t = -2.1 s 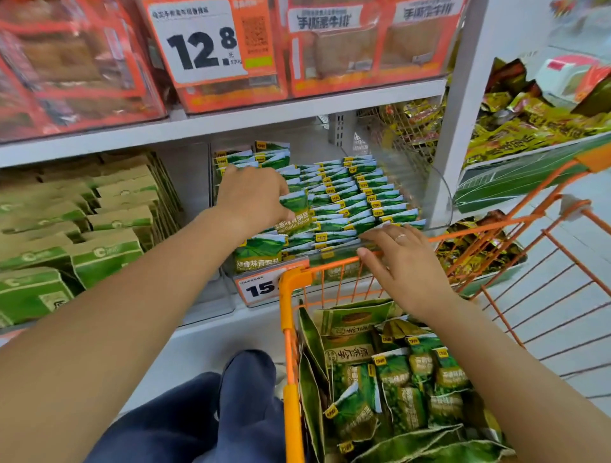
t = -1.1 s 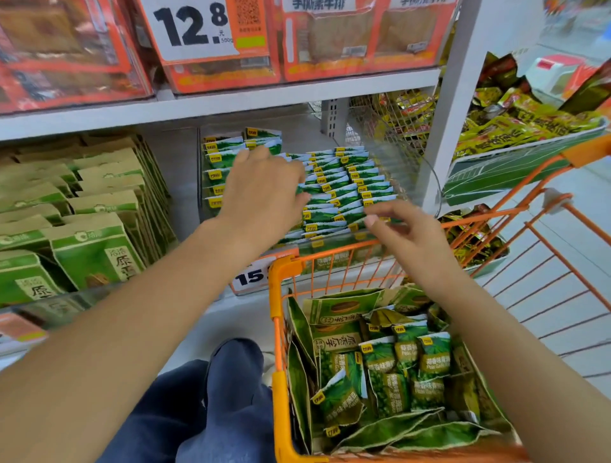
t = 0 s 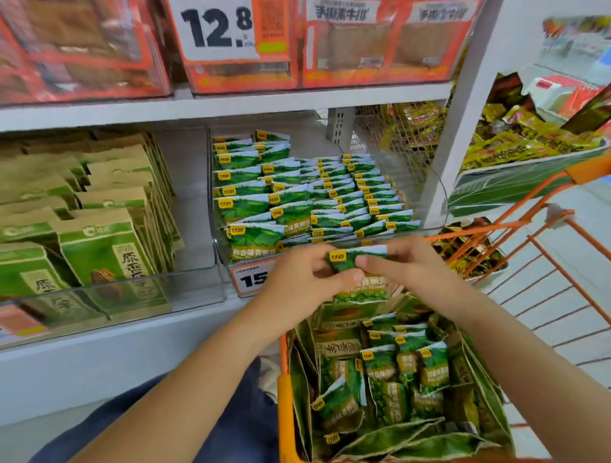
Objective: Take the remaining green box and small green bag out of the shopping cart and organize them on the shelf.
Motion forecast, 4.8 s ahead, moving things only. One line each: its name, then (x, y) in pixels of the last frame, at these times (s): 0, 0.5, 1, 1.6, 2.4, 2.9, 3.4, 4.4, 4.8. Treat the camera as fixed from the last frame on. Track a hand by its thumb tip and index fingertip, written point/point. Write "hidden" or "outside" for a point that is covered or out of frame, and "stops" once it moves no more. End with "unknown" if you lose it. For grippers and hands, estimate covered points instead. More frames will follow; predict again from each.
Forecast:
small green pea packet: (361, 271) (345, 248) (300, 222) (299, 213) stops
small green pea packet: hidden hidden hidden (413, 365) (391, 338) (313, 197) (302, 229) stops
left hand: (364, 273)/(358, 262) (348, 248)/(343, 221) (301, 220)/(293, 194) (374, 252)/(375, 263) (387, 308)/(381, 301) (328, 193)/(319, 176) (293, 203)/(280, 200) (262, 229)/(237, 236) (259, 228)/(248, 215)
right hand: (352, 258)/(378, 279) (351, 270)/(353, 250) (356, 274)/(357, 237) (383, 279)/(389, 290) (392, 314)/(393, 314) (344, 263)/(343, 243) (345, 264)/(345, 236) (346, 267)/(344, 239) (347, 269)/(344, 238)

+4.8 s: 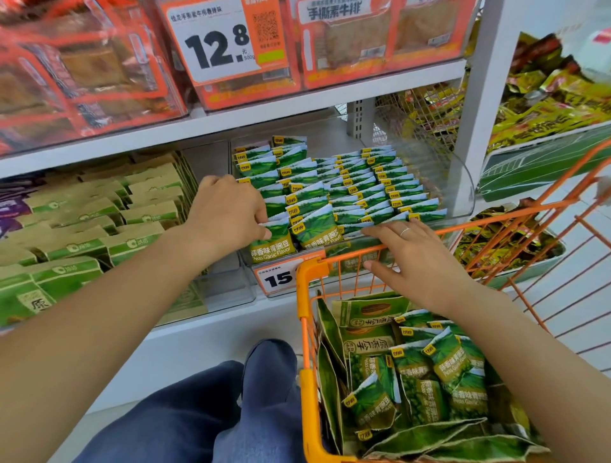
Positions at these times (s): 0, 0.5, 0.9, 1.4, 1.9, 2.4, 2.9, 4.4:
small green pea packet: (316, 227) (327, 222) (325, 223) (322, 224) stops
small green pea packet: (446, 355) (446, 355) (446, 355) (446, 355) (447, 357) (383, 287) (328, 230) (329, 234)
left hand: (278, 229)/(267, 218) (335, 229)/(318, 203) (320, 216)/(318, 188) (360, 229)/(353, 194) (373, 296)/(369, 305) (400, 289)/(391, 274) (333, 221)/(320, 196) (324, 215)/(318, 207)
right hand: (367, 263)/(363, 232) (366, 261)/(363, 231) (367, 261)/(363, 227) (393, 226)/(394, 243) (452, 355)/(434, 329) (386, 277)/(392, 274) (358, 244)/(367, 226) (357, 242)/(364, 228)

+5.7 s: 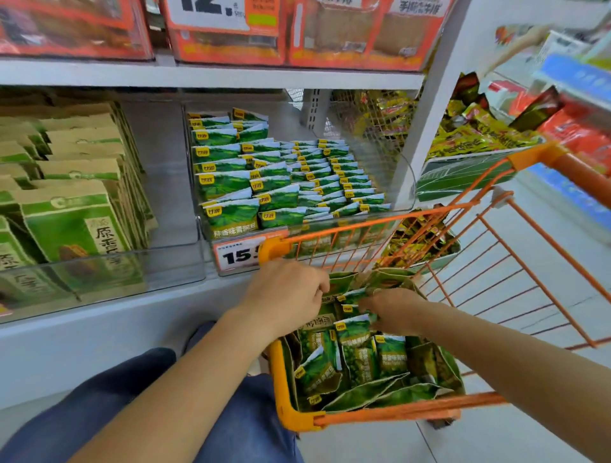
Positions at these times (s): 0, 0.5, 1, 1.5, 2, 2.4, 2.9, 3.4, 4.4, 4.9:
small green pea packet: (355, 307) (351, 202) (286, 148) (279, 129) (279, 127) (279, 127) (279, 127) (279, 127) hidden hidden
small green pea packet: (354, 331) (354, 331) (354, 331) (354, 331) (354, 331) (357, 322) (348, 225) (306, 142) (281, 128) (282, 134)
left hand: (326, 280)/(335, 282) (277, 186)/(289, 174) (242, 172)/(236, 165) (240, 176)/(239, 172) (291, 172)/(297, 169) (327, 253)/(328, 265) (359, 240)/(349, 221) (273, 193)/(257, 186) (272, 190)/(263, 184) (339, 254)/(338, 264)
right hand: (368, 322)/(357, 302) (360, 203)/(374, 195) (290, 141)/(289, 143) (287, 126)/(292, 122) (337, 155)/(336, 155) (362, 328)/(356, 297) (357, 218)/(361, 219) (311, 139)/(329, 137) (277, 135)/(285, 140) (362, 243)/(368, 261)

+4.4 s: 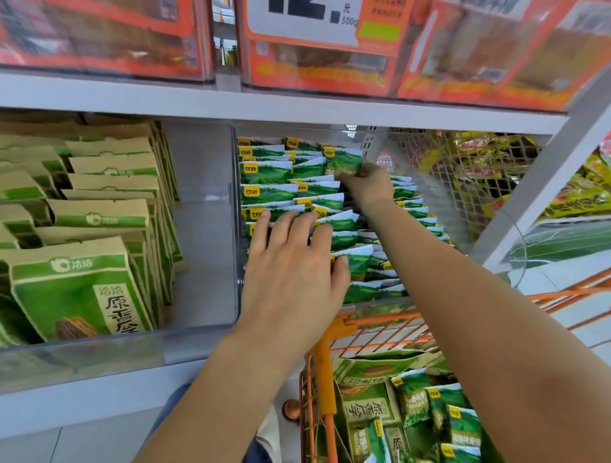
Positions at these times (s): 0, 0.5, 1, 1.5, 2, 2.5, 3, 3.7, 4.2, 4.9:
small green pea packet: (342, 160) (348, 173) (348, 173) (348, 173) (348, 173) (348, 173) hidden hidden hidden hidden
small green pea packet: outside outside outside (485, 414) (475, 377) (471, 280) (351, 174) (348, 178) stops
small green pea packet: (469, 434) (469, 434) (469, 434) (469, 434) (469, 434) (469, 434) (469, 434) (469, 434) (457, 430) (414, 259)
left hand: (339, 255)/(322, 238) (433, 364)/(426, 374) (419, 377)/(404, 395) (471, 375)/(454, 339) (466, 357)/(440, 323) (382, 275)/(371, 253) (345, 271)/(325, 251) (429, 366)/(417, 373) (407, 369)/(395, 377) (381, 261)/(369, 242)
right hand: (335, 168)/(344, 173) (462, 348)/(463, 367) outside/(399, 434) (455, 356)/(459, 352) (430, 372)/(424, 349) (447, 293)/(446, 267) (352, 183)/(364, 170) (456, 374)/(440, 376) (459, 413)/(452, 404) (412, 258)/(441, 278)

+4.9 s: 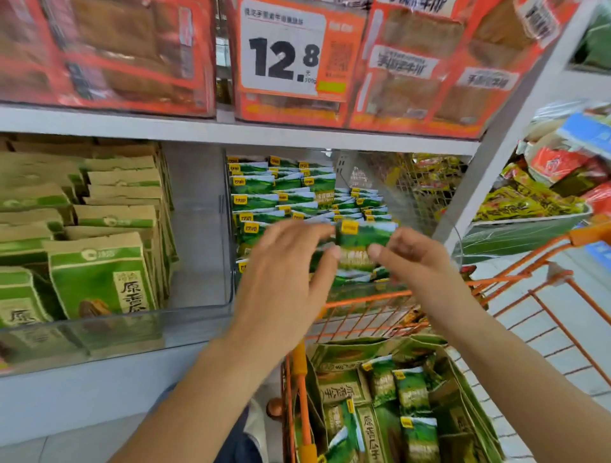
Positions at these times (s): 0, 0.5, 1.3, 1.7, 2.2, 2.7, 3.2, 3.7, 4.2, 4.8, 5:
small green pea packet: (364, 245) (325, 191) (323, 194) (323, 194) (323, 194) hidden hidden hidden hidden hidden hidden
small green pea packet: (339, 418) (339, 418) (339, 418) (341, 403) (374, 282) (355, 204) (330, 207) (343, 209) stops
small green pea packet: (338, 453) (338, 453) (338, 453) (338, 453) (338, 453) (338, 453) (338, 453) (338, 453) (337, 454) (394, 328) (396, 293)
left hand: (339, 246)/(333, 236) (290, 251)/(280, 251) (362, 339)/(353, 351) (363, 341)/(355, 349) (385, 295)/(378, 278) (360, 210)/(343, 186) (333, 206)/(319, 186) (360, 245)/(316, 234) (362, 423)/(337, 415) (389, 324)/(376, 325) (405, 283)/(397, 283)
right hand: (365, 246)/(388, 262) (323, 192)/(333, 188) (372, 400)/(363, 382) (353, 409)/(347, 398) (380, 298)/(374, 274) (382, 305)/(388, 281) (382, 310)/(388, 284) (379, 306)/(386, 276) (383, 291)/(384, 289) (426, 285)/(405, 278) (403, 290)/(396, 286)

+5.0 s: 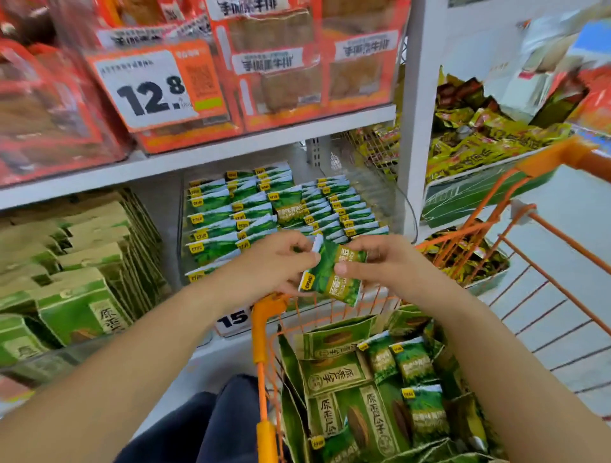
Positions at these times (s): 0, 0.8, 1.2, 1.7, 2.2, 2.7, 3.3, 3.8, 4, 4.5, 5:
small green pea packet: (333, 270) (297, 210) (291, 214) (291, 214) (291, 214) hidden hidden hidden hidden hidden hidden
small green pea packet: (425, 411) (425, 411) (425, 411) (412, 404) (329, 261) (296, 216) (303, 219) (293, 220) (293, 220) (293, 220) hidden
small green pea packet: (334, 446) (334, 446) (334, 446) (334, 446) (334, 446) (334, 446) (334, 446) (333, 453) (333, 438) (342, 342) (303, 218)
left hand: (330, 260)/(324, 261) (301, 209)/(289, 196) (348, 318)/(353, 311) (338, 324)/(337, 321) (329, 264)/(325, 255) (293, 211)/(285, 200) (305, 203)/(301, 192) (329, 334)/(328, 342) (324, 335)/(327, 344) (357, 345)/(346, 323) (307, 212)/(294, 193)
right hand: (331, 267)/(330, 264) (338, 268)/(346, 250) (386, 328)/(395, 331) (406, 391)/(409, 386) (371, 259)/(378, 253) (376, 279)/(375, 238) (376, 269)/(374, 262) (347, 434)/(338, 415) (344, 415)/(345, 414) (345, 313)/(358, 319) (372, 287)/(372, 265)

